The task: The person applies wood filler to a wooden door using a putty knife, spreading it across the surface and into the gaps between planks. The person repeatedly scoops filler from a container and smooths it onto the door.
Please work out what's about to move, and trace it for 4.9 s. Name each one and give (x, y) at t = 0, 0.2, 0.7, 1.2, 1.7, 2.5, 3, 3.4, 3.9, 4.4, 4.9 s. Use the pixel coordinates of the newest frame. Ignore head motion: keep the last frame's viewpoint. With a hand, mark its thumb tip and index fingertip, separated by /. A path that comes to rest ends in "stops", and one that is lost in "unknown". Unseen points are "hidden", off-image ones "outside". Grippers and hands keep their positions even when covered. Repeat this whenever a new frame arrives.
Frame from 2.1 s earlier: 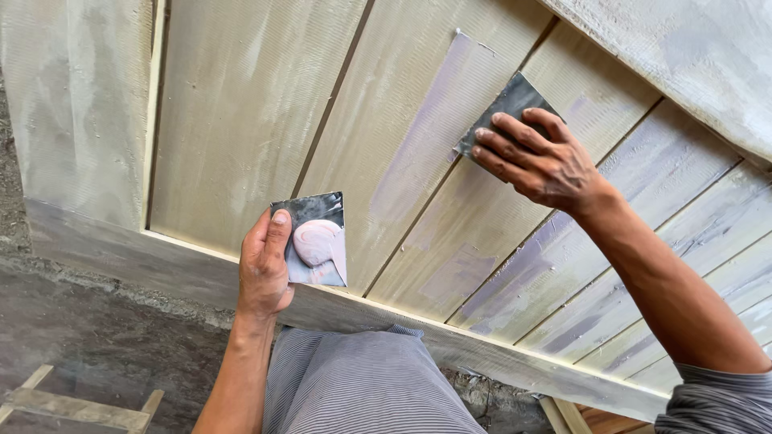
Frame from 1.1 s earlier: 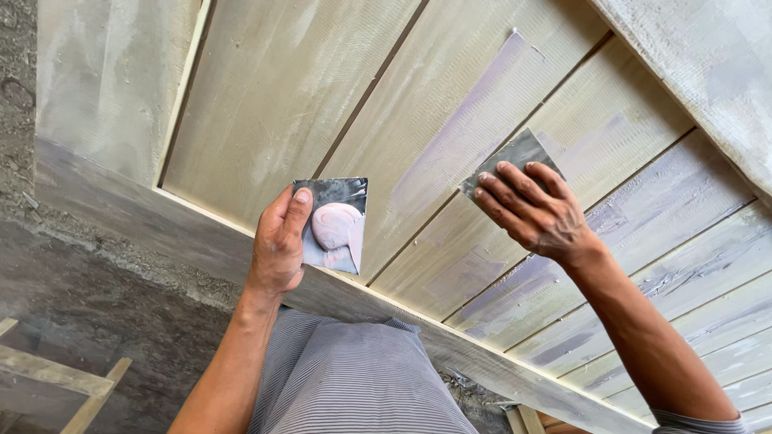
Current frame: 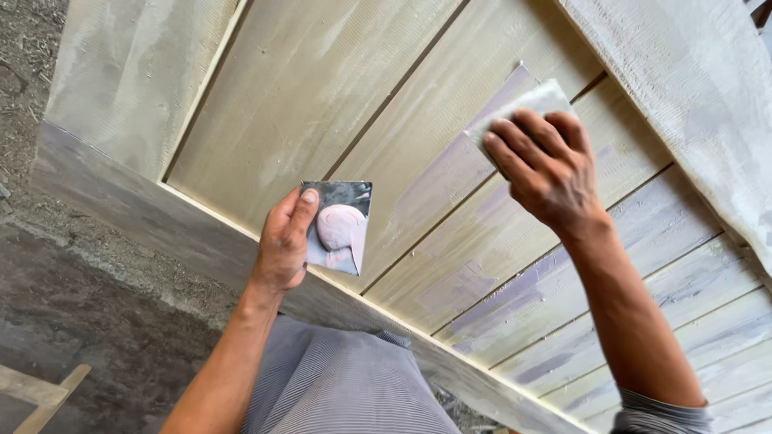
metal plate with pink filler blob: (337, 227) (338, 227) (323, 226) (290, 217) (296, 202) (270, 221) (322, 315) (313, 326) (260, 275) (244, 285) (238, 295)
flat metal putty scraper: (519, 117) (482, 103) (500, 92) (521, 26) (454, 106) (405, 173) (351, 369) (375, 418) (407, 321) (435, 219) (446, 209)
left hand: (311, 194)/(330, 205) (313, 190)/(334, 199) (295, 189)/(321, 195) (262, 180)/(286, 193) (266, 167)/(293, 176) (235, 185)/(267, 190) (290, 291)/(316, 292) (285, 296)/(307, 304) (222, 260)/(253, 260) (209, 265)/(231, 269) (202, 277)/(228, 280)
right hand: (510, 142)/(488, 137) (474, 130)/(451, 115) (505, 104)/(505, 76) (535, 51)/(530, 13) (455, 133)/(449, 99) (404, 192)/(402, 163) (354, 374)/(355, 358) (376, 416)/(361, 398) (411, 321)/(396, 299) (441, 244)/(437, 217) (455, 222)/(447, 206)

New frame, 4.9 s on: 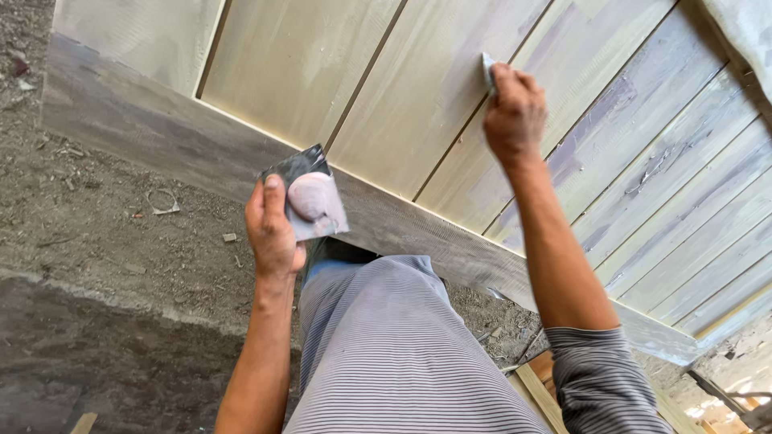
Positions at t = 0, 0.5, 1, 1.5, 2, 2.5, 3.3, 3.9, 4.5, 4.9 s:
metal plate with pink filler blob: (308, 194) (301, 194) (285, 217) (292, 302) (168, 309) outside outside outside outside outside
flat metal putty scraper: (490, 74) (491, 70) (424, 183) (377, 318) (254, 404) outside (385, 199) (398, 195) outside outside
left hand: (269, 177)/(293, 181) (261, 174)/(286, 178) (242, 196)/(270, 198) (249, 291)/(276, 278) (103, 286)/(147, 280) outside outside outside outside outside
right hand: (500, 85)/(491, 69) (505, 86)/(493, 63) (423, 203)/(416, 176) (380, 333)/(389, 312) (264, 403)/(240, 401) outside (393, 207)/(394, 208) (397, 188)/(401, 197) (447, 5)/(464, 27) outside

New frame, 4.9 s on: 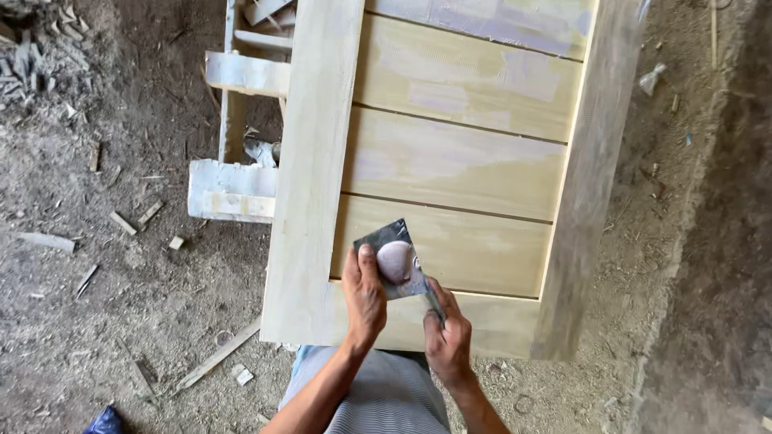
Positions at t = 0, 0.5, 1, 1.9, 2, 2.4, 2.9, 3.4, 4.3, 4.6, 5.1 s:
metal plate with pink filler blob: (392, 259) (414, 274) (364, 240) (334, 259) (326, 266) (304, 279) (284, 289) (321, 277) (258, 292) (258, 291) (250, 306)
flat metal putty scraper: (433, 303) (485, 283) (515, 167) (484, 141) (461, 159) (390, 220) (367, 213) (345, 292) (386, 222) (450, 230) (432, 219)
left hand: (365, 249)/(379, 254) (389, 249)/(398, 259) (337, 228)/(351, 229) (305, 248)/(321, 249) (295, 254)/(309, 254) (273, 269)/(291, 268) (253, 275)/(272, 278) (296, 257)/(314, 262) (220, 278)/(245, 270) (219, 287)/(245, 281) (209, 302)/(232, 303)
right hand: (432, 312)/(431, 279) (489, 302)/(470, 288) (528, 175)/(517, 162) (491, 153)/(483, 140) (468, 164)/(458, 158) (378, 233)/(373, 216) (365, 224)/(358, 212) (364, 311)/(336, 295) (394, 233)/(386, 220) (446, 241)/(437, 228) (433, 230)/(431, 214)

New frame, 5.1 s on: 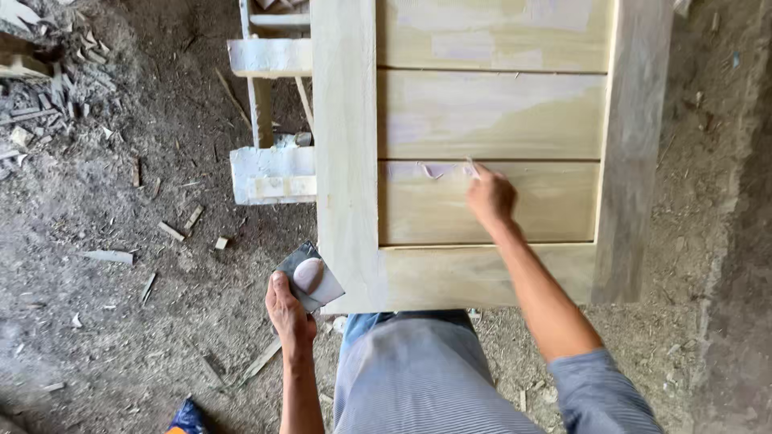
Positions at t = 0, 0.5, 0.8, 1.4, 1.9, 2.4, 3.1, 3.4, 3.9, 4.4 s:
metal plate with pink filler blob: (310, 276) (300, 283) (317, 270) (317, 269) (286, 294) (283, 305) (357, 287) (372, 273) (339, 270) (367, 287)
flat metal putty scraper: (474, 170) (428, 217) (556, 193) (533, 173) (421, 211) (405, 233) (400, 277) (429, 303) (466, 286) (407, 283)
left hand: (273, 276)/(293, 275) (266, 277)/(283, 270) (287, 263)/(300, 256) (283, 259)/(300, 250) (246, 297)/(266, 285) (244, 309)/(266, 294) (322, 281)/(344, 269) (336, 270)/(359, 262) (300, 247)/(326, 250) (336, 259)/(356, 264)
right hand: (477, 181)/(473, 165) (442, 223)/(429, 214) (570, 204)/(560, 185) (535, 185)/(534, 170) (430, 217)/(415, 208) (411, 235)/(399, 226) (417, 287)/(404, 258) (437, 311)/(423, 277) (474, 291)/(459, 275) (419, 310)/(389, 296)

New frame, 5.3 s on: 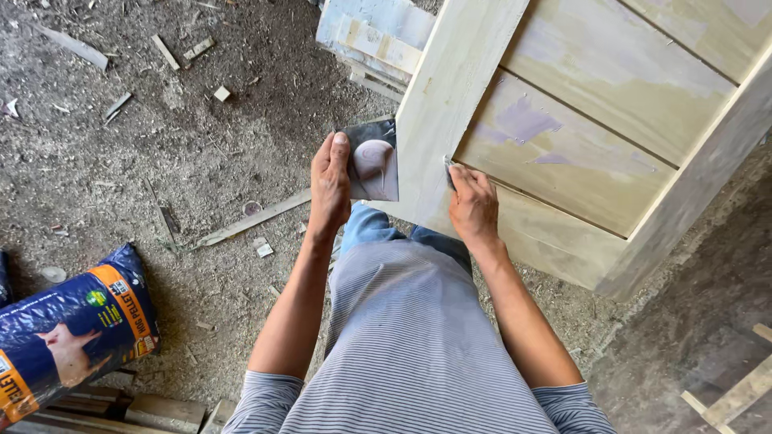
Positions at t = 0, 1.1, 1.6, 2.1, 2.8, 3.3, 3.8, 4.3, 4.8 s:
metal plate with pink filler blob: (370, 160) (354, 186) (469, 250) (524, 279) (598, 299) (551, 314) (497, 417) (494, 408) (494, 393)
flat metal putty scraper: (450, 172) (442, 207) (595, 272) (629, 271) (669, 318) (643, 300) (625, 288) (631, 249) (632, 274)
left hand: (338, 133)/(357, 143) (319, 173)/(340, 172) (452, 238)/(456, 227) (517, 269)/(510, 264) (589, 282)/(587, 284) (531, 307)/(536, 305) (476, 429)/(482, 414) (474, 419)/(480, 406) (474, 404)/(479, 389)
right hand: (457, 187)/(453, 164) (434, 216)/(424, 202) (600, 278)/(590, 267) (621, 273)/(619, 260) (677, 334)/(668, 325) (639, 312)/(627, 304) (624, 301)/(613, 293) (642, 252)/(631, 244) (637, 275)/(620, 271)

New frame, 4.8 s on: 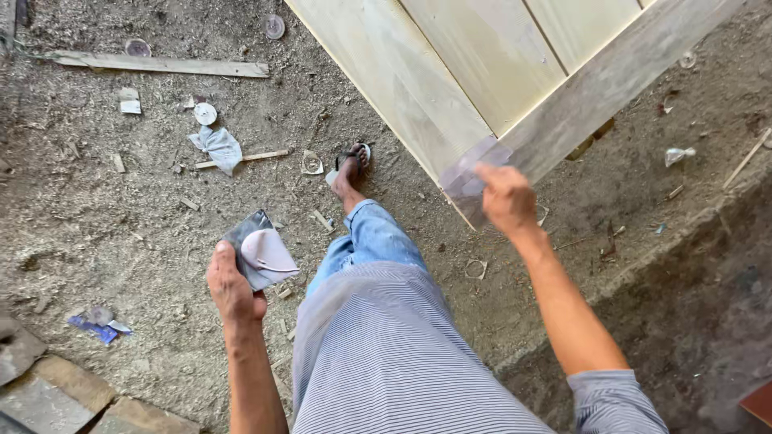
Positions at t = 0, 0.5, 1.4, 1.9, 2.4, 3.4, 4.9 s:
metal plate with pink filler blob: (261, 251) (261, 152) outside outside outside outside outside
flat metal putty scraper: (485, 172) (482, 137) (446, 89) (492, 107) (482, 104) (494, 158) (411, 67)
left hand: (221, 244)/(243, 237) (219, 127)/(242, 133) outside outside outside outside outside
right hand: (489, 176)/(473, 165) (474, 151)/(477, 127) (435, 91)/(442, 74) (493, 107)/(491, 101) (492, 113)/(476, 99) (497, 171)/(497, 159) (401, 71)/(405, 53)

